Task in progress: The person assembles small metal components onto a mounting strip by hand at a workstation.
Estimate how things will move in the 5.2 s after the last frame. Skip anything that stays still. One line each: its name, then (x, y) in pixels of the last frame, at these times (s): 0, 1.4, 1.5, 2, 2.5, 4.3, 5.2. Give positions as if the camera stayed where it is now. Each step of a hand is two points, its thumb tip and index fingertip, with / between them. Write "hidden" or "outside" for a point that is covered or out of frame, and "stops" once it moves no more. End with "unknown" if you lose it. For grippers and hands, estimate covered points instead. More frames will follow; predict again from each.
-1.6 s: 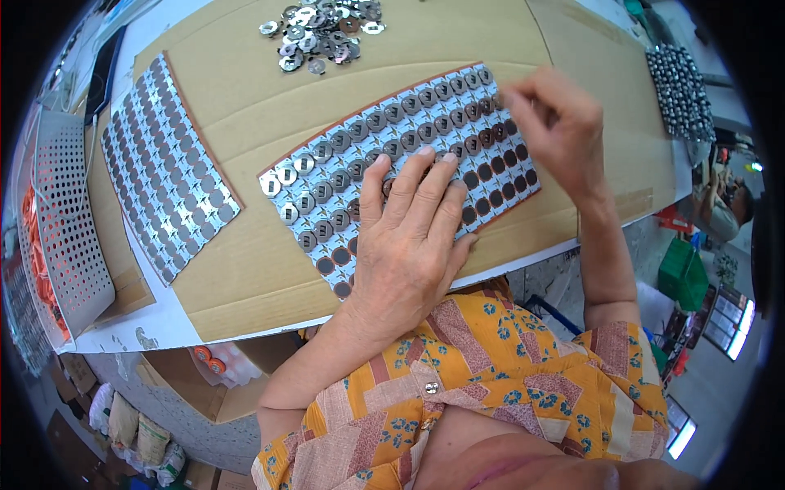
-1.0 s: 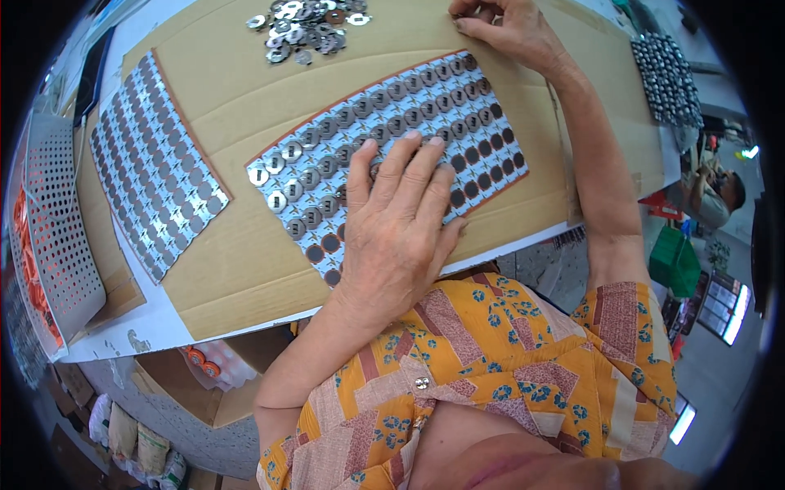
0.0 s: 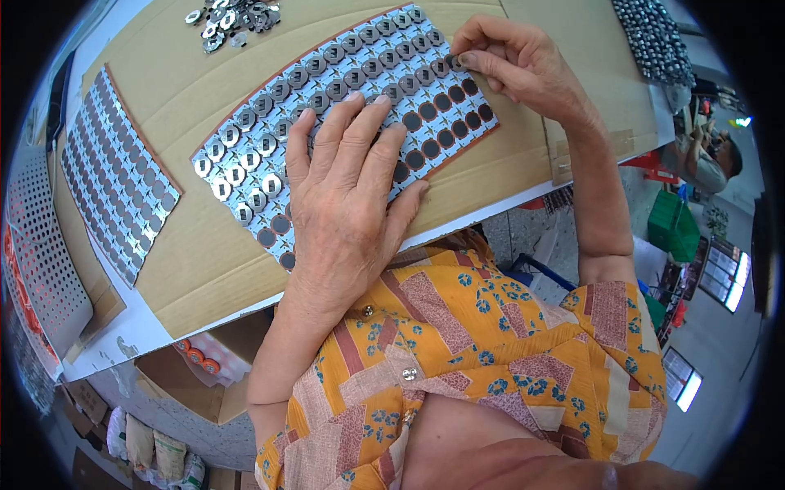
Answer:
blue mounting sheet partly filled with metal discs: (346, 130) (373, 102) stops
small round metal disc: hidden outside outside (343, 120) (355, 213) (328, 171) (330, 175)
left hand: (406, 188)/(399, 133) (419, 182)/(411, 122) (352, 191)/(330, 148) (328, 178)/(302, 137) (336, 217)/(330, 199) (254, 181)/(262, 164) (249, 185)/(262, 148)
right hand: (466, 60)/(453, 52) outside outside (351, 96)/(331, 79) (365, 207)/(342, 191) (340, 166)/(324, 154) (339, 178)/(322, 162)

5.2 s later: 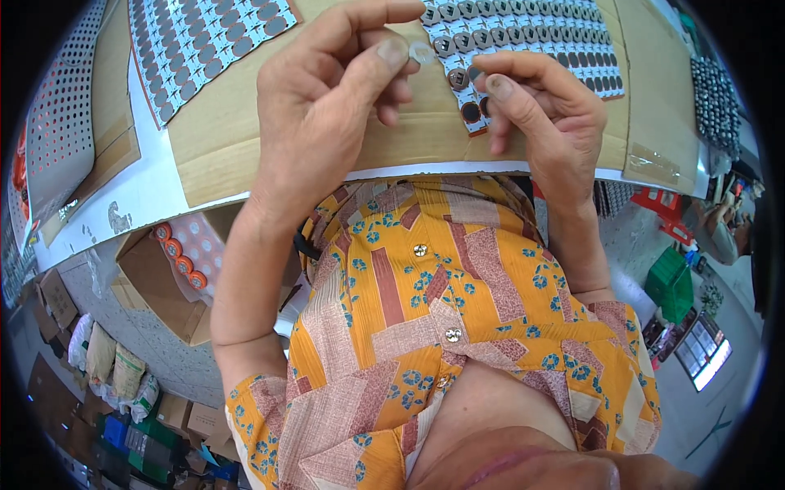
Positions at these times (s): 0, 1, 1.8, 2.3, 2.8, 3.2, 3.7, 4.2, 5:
small round metal disc: (421, 53) (480, 79) (505, 71) stops
small round metal disc: hidden hidden hidden hidden (548, 57) (537, 54) (536, 55) (584, 54) (584, 54)
left hand: (387, 52)/(411, 28) (456, 137)/(458, 60) (482, 131)/(484, 51) (502, 128)/(504, 48) (486, 122)/(500, 48) (485, 120)/(493, 47) (489, 123)/(498, 47) (522, 143)/(546, 42) (538, 147)/(563, 65)
right hand: (491, 86)/(477, 65) (499, 75)/(487, 60) (520, 26)/(514, 13) outside (545, 66)/(535, 52) (524, 64)/(522, 49) (534, 77)/(528, 58) outside outside

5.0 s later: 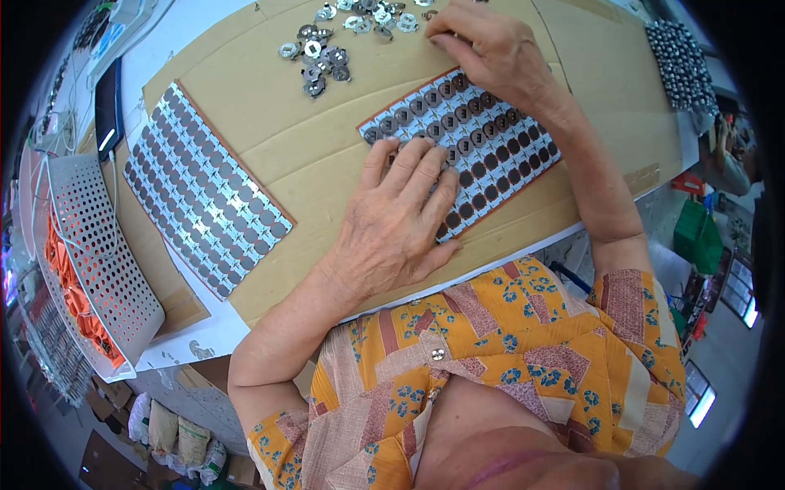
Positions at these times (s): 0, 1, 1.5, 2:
small round metal disc: hidden (475, 146) (455, 171) (454, 169)
left hand: (450, 246)/(452, 177) (425, 176)/(424, 132) (428, 208)/(424, 136) (448, 224)/(430, 135)
right hand: (444, 36)/(445, 29) (477, 149)/(467, 127) (462, 176)/(459, 166) (463, 174)/(462, 168)

